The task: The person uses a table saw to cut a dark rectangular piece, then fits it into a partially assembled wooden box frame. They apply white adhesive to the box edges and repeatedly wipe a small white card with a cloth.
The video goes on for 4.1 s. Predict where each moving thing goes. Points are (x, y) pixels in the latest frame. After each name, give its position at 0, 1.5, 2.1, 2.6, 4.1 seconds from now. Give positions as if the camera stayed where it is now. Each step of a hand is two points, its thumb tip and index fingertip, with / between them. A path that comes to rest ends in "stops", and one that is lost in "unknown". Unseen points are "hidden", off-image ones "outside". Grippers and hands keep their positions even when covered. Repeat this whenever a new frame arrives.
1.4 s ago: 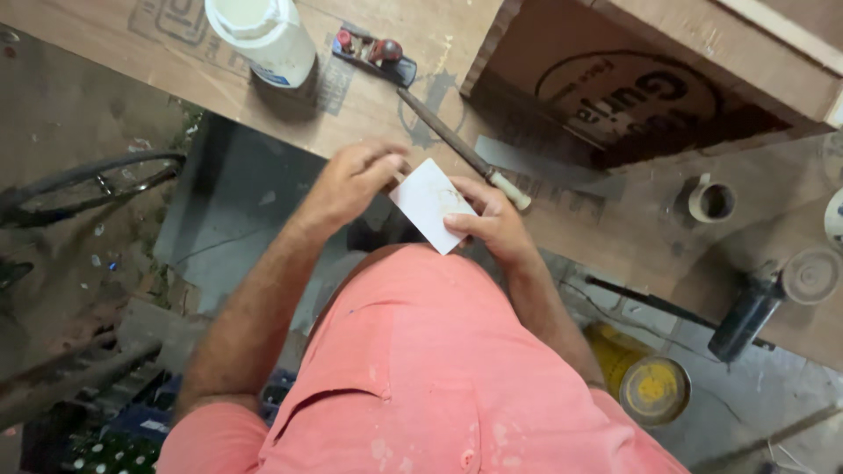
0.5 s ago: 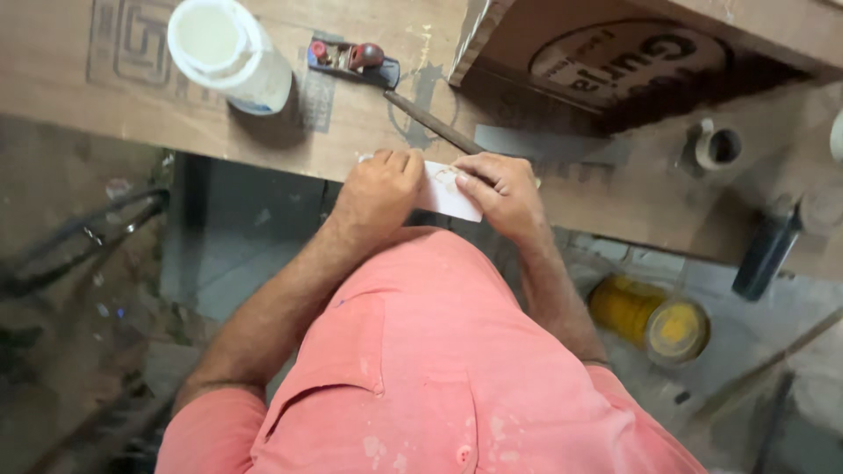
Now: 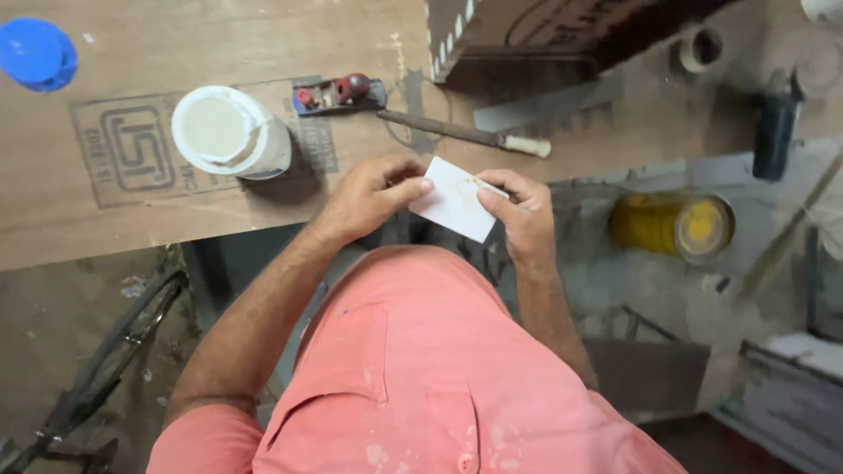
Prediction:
small white rectangular card: (457, 199) (517, 206) (532, 212) (507, 212) (525, 218)
left hand: (426, 184)/(426, 181) (483, 207)/(488, 199) (501, 220)/(500, 205) (470, 209)/(474, 202) (500, 234)/(498, 215)
right hand: (478, 190)/(474, 179) (624, 169)/(626, 169) (560, 202)/(563, 187) (589, 199)/(588, 179) (560, 200)/(556, 180)

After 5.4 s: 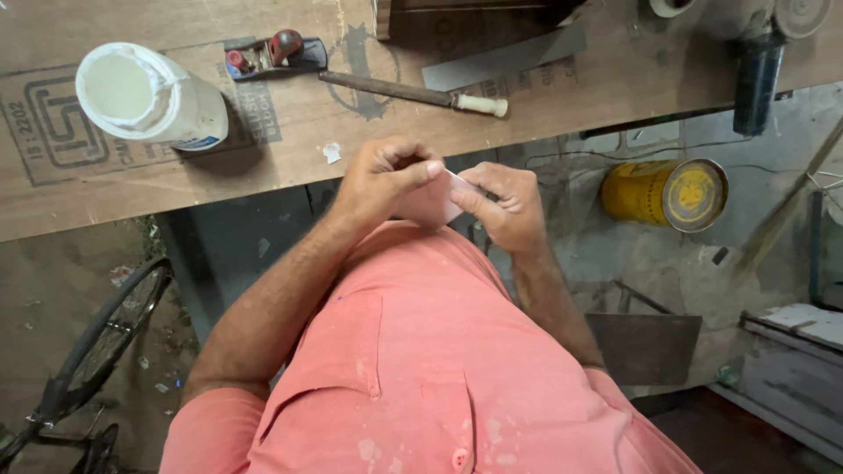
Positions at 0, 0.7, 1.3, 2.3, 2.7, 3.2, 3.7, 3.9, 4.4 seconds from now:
small white rectangular card: (436, 196) (440, 137) (460, 177) (503, 181) (507, 180) (526, 143) (558, 152) (562, 152) (560, 143)
left hand: (434, 169)/(435, 169) (415, 159)/(418, 144) (437, 153)/(449, 108) (494, 162)/(489, 156) (487, 167)/(490, 157) (495, 92)/(485, 97) (542, 131)/(553, 114) (539, 135)/(556, 115) (538, 129)/(539, 119)
right hand: (455, 192)/(458, 183) (483, 171)/(472, 148) (467, 185)/(463, 171) (505, 182)/(499, 170) (512, 182)/(496, 167) (538, 151)/(537, 135) (548, 144)/(552, 130) stops

